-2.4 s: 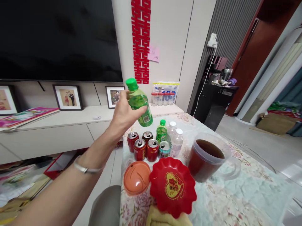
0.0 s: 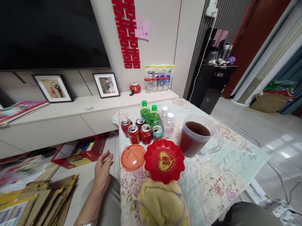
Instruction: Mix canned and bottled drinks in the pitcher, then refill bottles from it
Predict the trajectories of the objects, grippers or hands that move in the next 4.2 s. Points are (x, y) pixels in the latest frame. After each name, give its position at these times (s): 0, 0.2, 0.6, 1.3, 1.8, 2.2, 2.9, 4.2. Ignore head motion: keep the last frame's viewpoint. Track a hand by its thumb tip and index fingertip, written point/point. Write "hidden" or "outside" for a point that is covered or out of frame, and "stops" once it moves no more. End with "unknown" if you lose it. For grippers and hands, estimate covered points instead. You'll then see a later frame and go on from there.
orange pitcher lid: (133, 157) (133, 157) (130, 158) (201, 166) (192, 164) (190, 167) (202, 122) (200, 126)
left hand: (113, 152)/(112, 150) (122, 158)/(118, 152) (116, 160)/(121, 158) (184, 158)/(182, 145) (193, 171)/(181, 144) (203, 184)/(174, 140) (192, 145)/(180, 125) (195, 151)/(184, 129)

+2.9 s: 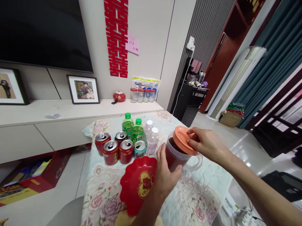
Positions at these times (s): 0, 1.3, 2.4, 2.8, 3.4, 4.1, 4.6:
orange pitcher lid: (185, 140) (183, 145) (188, 146) (196, 147) (191, 149) (189, 150) (180, 146)
left hand: (176, 166)/(165, 143) (179, 171)/(168, 147) (179, 173)/(172, 149) (179, 176)/(181, 155) (183, 177)/(174, 152) stops
right hand: (191, 139)/(188, 137) (183, 144)/(183, 145) (187, 145)/(178, 139) (193, 147)/(188, 141) (188, 148)/(182, 142) (187, 149)/(181, 143) (180, 150)/(175, 134)

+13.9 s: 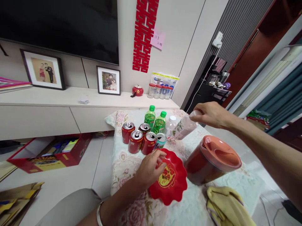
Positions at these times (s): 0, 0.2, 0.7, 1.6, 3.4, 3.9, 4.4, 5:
orange pitcher lid: (221, 152) (221, 152) (221, 152) (221, 152) (222, 151) (216, 153) (210, 152) (208, 152)
clear plastic bottle: (185, 127) (177, 147) (169, 162) (166, 158) (168, 158) (170, 159) stops
white bottle cap: (194, 115) (191, 131) (176, 147) (183, 223) stops
left hand: (164, 164)/(166, 156) (173, 175)/(164, 145) (173, 176)/(168, 152) (174, 166)/(165, 148) (175, 172)/(168, 150) (177, 175)/(171, 151) (176, 177)/(171, 152) (177, 178)/(172, 152)
right hand: (192, 118)/(195, 118) (189, 135)/(194, 135) (180, 151)/(175, 150) (214, 223)/(209, 207) (242, 148)/(251, 164) (237, 153)/(249, 162) (234, 152)/(241, 162) (233, 149)/(237, 157)

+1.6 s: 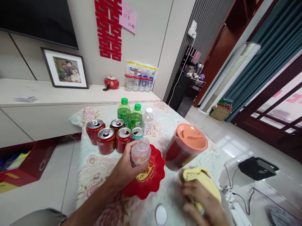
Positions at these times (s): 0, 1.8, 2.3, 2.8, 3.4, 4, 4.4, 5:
orange pitcher lid: (192, 137) (192, 137) (187, 140) (181, 141) stops
left hand: (148, 160)/(140, 143) (149, 167)/(143, 144) (150, 169)/(145, 145) (150, 172)/(146, 146) stops
right hand: (186, 203)/(182, 191) (207, 132)/(215, 145) (203, 137)/(213, 144) (200, 137)/(207, 145) (199, 134)/(204, 141) (198, 135)/(203, 140) (199, 134)/(201, 137) (199, 133)/(203, 139)

